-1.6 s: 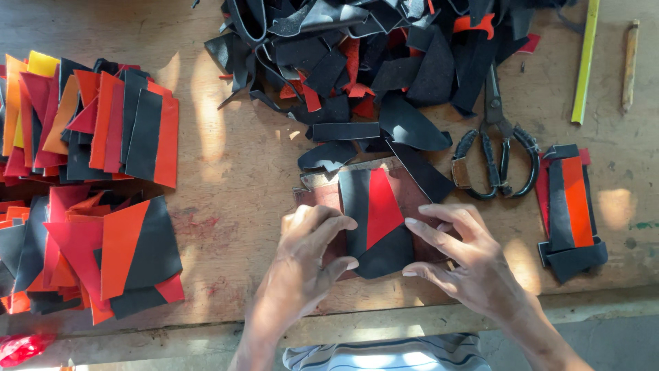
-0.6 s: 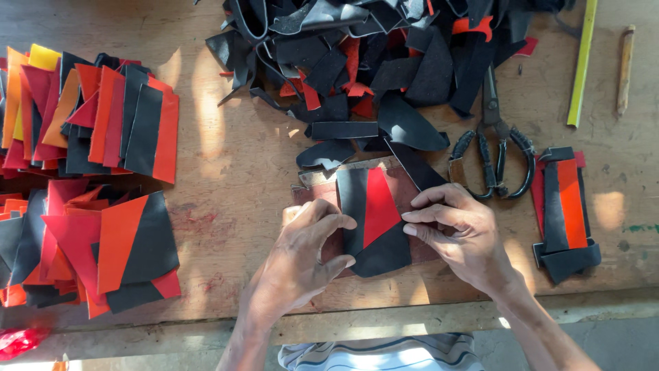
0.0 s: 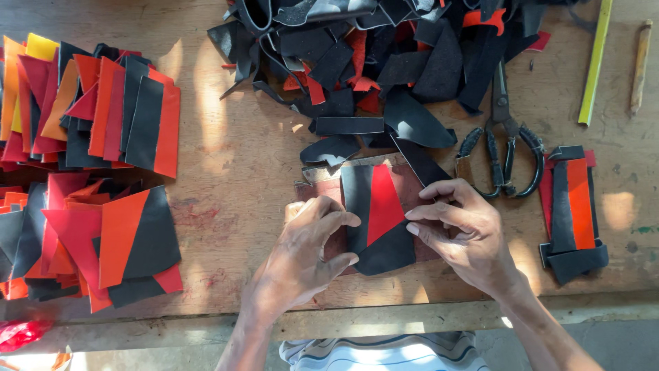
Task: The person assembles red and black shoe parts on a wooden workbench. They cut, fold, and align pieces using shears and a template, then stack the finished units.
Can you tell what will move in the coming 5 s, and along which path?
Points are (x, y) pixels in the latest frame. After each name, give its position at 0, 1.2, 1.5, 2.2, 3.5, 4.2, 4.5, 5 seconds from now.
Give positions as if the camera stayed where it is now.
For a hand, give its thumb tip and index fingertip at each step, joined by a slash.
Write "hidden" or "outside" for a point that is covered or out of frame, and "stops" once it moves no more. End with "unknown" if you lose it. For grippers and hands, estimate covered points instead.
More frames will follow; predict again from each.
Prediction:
rounded black leather piece: (387, 254) (388, 259) (389, 259) (388, 259) (430, 125) (423, 135) (420, 140) (416, 147)
triangular black leather piece: (440, 70) (440, 70) (440, 70) (440, 70) (440, 70) (425, 135) (386, 184) (304, 243)
tapered red leather piece: (384, 205) (386, 209) (386, 208) (386, 208) (370, 200) stops
long dark grey leather strip: (357, 202) (360, 207) (360, 207) (360, 206) (344, 200) (352, 186) stops
left hand: (353, 265)/(356, 222) (350, 251)/(359, 227) (354, 250)/(359, 225) (353, 251)/(359, 225) (326, 232)/(335, 218) (347, 193)/(320, 150) (379, 187)/(377, 177) (300, 218)/(305, 199)
right hand: (410, 231)/(409, 215) (414, 236)/(414, 220) (413, 237)/(412, 219) (416, 235)/(415, 218) (460, 85)/(469, 71) (431, 136)/(432, 86) (434, 177)/(430, 148) (306, 209)/(295, 189)

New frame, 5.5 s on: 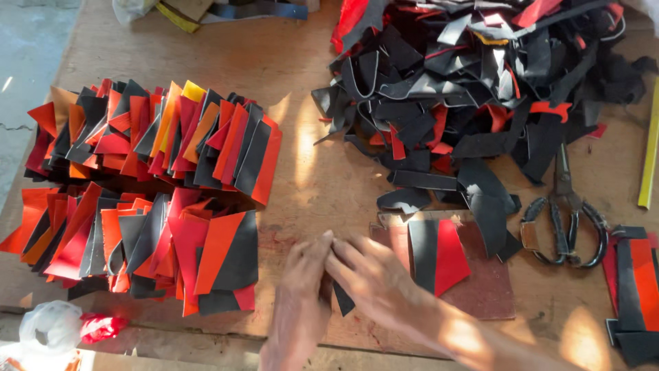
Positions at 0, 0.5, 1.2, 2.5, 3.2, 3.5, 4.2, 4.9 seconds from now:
triangular black leather piece: (343, 296) hidden hidden (460, 261) (524, 306) (485, 280) (462, 319) (451, 322)
long dark grey leather strip: (423, 253) (423, 253) (423, 253) (423, 253) (423, 253) (423, 253) (461, 248) (461, 247)
left hand: (321, 278)/(325, 234) (345, 287)/(328, 245) (336, 269)/(324, 227) (311, 100)/(305, 86) (478, 269)/(474, 237) (516, 312)/(493, 263) (445, 291)/(455, 239) (433, 262)/(438, 230)
right hand: (344, 279)/(330, 255) (350, 296)/(341, 265) (349, 285)/(339, 246) (482, 235)/(477, 217) (536, 249)/(516, 252) (550, 266)/(541, 255) (510, 309)/(505, 291) (491, 311)/(494, 293)

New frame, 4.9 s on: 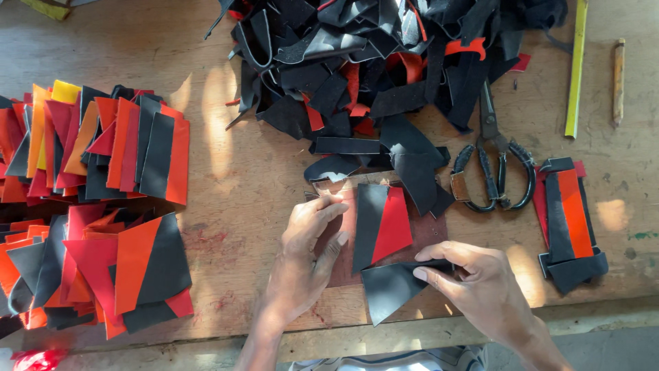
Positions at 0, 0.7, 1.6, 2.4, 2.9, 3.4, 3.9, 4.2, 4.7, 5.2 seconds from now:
triangular black leather piece: (395, 285) (442, 249) (408, 282) (396, 264) (405, 264) (405, 260) (407, 257) (407, 254) (405, 247) (405, 245)
tapered red leather piece: (392, 225) (392, 225) (393, 230) (396, 221) (396, 227) (395, 221) (397, 205) (397, 205) (397, 205) (401, 197)
long dark grey leather strip: (369, 222) (369, 222) (374, 219) (372, 214) (373, 217) (366, 217) (370, 205) stops
wide curved black leather scrap: (408, 137) (408, 137) (408, 137) (408, 137) (408, 137) (408, 137) (440, 106) (443, 113) stops
left hand: (345, 239)/(345, 205) (358, 219)/(342, 182) (367, 323)/(389, 307) (383, 292)/(378, 265) (397, 293)/(392, 268) (397, 290)/(394, 264) (402, 287)/(394, 264) (402, 283)/(396, 260) (404, 282)/(402, 256) (395, 281)/(402, 259)
right hand: (415, 275)/(419, 256) (465, 280)/(473, 265) (408, 222)/(390, 192) (397, 212)/(377, 170) (395, 221)/(378, 172) (374, 198)/(369, 176) (420, 151)/(403, 140) (414, 204)/(397, 160) (421, 168)/(399, 154) (412, 166)/(400, 155)

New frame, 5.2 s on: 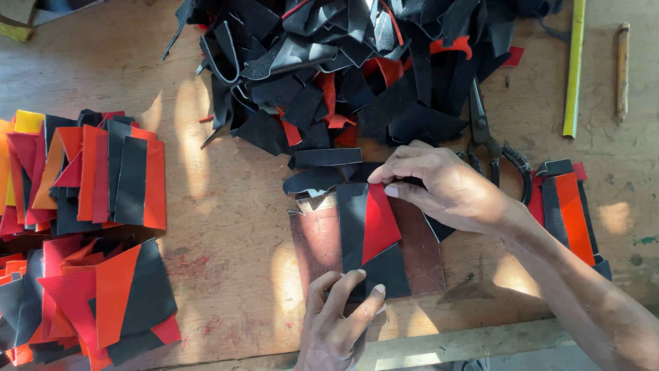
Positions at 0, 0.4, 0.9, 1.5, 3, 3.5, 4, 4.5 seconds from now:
triangular black leather piece: (386, 273) (388, 272) (391, 272) (400, 277) (386, 268) (398, 287) (375, 299) (365, 290)
left hand: (377, 311)/(382, 291) (378, 317)/(380, 295) (371, 317)/(381, 295) (394, 322)/(391, 273) (403, 296)/(401, 258) (383, 307)/(379, 250) (337, 311)/(331, 261) (335, 303)/(333, 252)
right hand: (387, 193)/(375, 181) (380, 192)/(374, 177) (378, 185)/(373, 174) (376, 206)/(377, 188) (439, 218)/(409, 193) (429, 293)/(395, 254) (425, 303)/(390, 266) (394, 298)/(378, 256)

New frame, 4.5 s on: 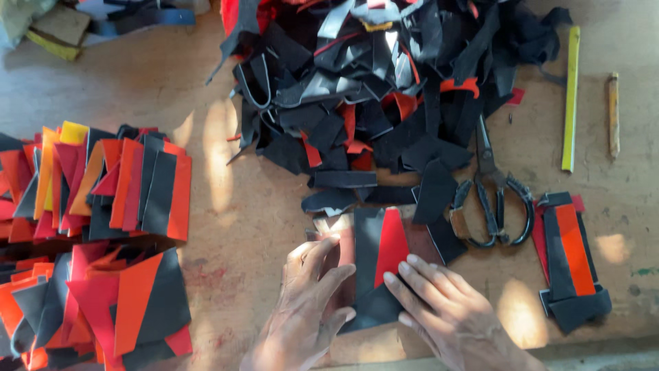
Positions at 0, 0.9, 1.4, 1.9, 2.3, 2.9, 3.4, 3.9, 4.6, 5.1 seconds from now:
triangular black leather piece: (377, 307) (379, 287) (377, 285) (379, 298) (386, 302) (387, 302) (392, 292) (394, 289) (388, 286) (389, 277)
tapered red leather piece: (391, 245) (391, 239) (389, 231) (389, 239) (389, 244) (389, 244) (387, 236) (388, 245) (386, 230) (385, 229)
long dark grey leather strip: (368, 246) (368, 246) (368, 246) (367, 239) (366, 240) (366, 240) (366, 237) (365, 237) (368, 229) (369, 223)
left hand: (348, 318)/(349, 270) (356, 285)/(352, 240) (340, 295)/(350, 239) (359, 318)/(360, 278) (364, 330)/(364, 289) (360, 331)/(362, 290) (363, 318)/(372, 284) (381, 319)/(377, 288) (374, 289)/(377, 275) (377, 286)/(376, 267)
right hand: (403, 317)/(390, 275) (409, 284)/(391, 267) (399, 299)/(390, 257) (402, 320)/(389, 273) (410, 309)/(385, 278) (421, 316)/(391, 280) (397, 276)/(390, 253) (398, 273)/(370, 202) (389, 267)/(384, 222) (390, 265)/(383, 215)

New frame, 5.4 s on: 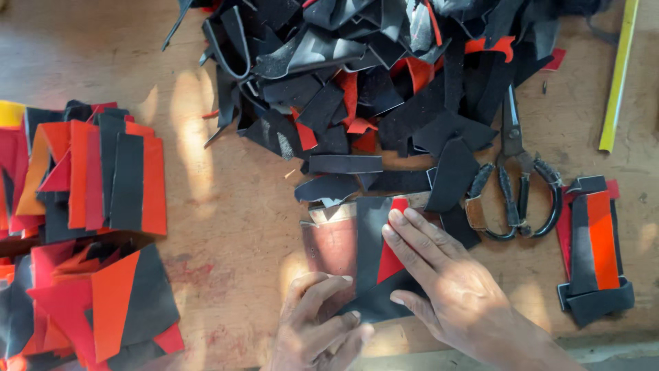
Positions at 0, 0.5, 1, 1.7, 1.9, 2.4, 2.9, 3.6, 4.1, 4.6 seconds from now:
triangular black leather piece: (383, 302) (381, 312) (389, 314) (393, 318) (396, 318) (390, 307) (398, 289) (400, 293) (387, 301) (387, 301)
tapered red leather piece: (392, 245) (394, 258) (398, 262) (398, 266) (398, 268) (395, 247) (398, 238) stops
left hand: (369, 326)/(358, 314) (339, 332)/(342, 322) (352, 353)/(349, 324) (353, 362)/(358, 346) (353, 366)/(361, 349) (369, 348)/(365, 326) (367, 346)/(359, 312) (361, 358)/(356, 329) (137, 356)/(54, 352) (118, 340)/(96, 346)
right hand: (395, 299)/(390, 229) (398, 311)/(386, 247) (405, 302)/(388, 255) (403, 313)/(386, 266) (401, 316)/(389, 268) (389, 294)/(388, 250) (382, 289)/(390, 233) (387, 302)/(388, 239) (386, 326)/(390, 256) (389, 319)/(402, 261)

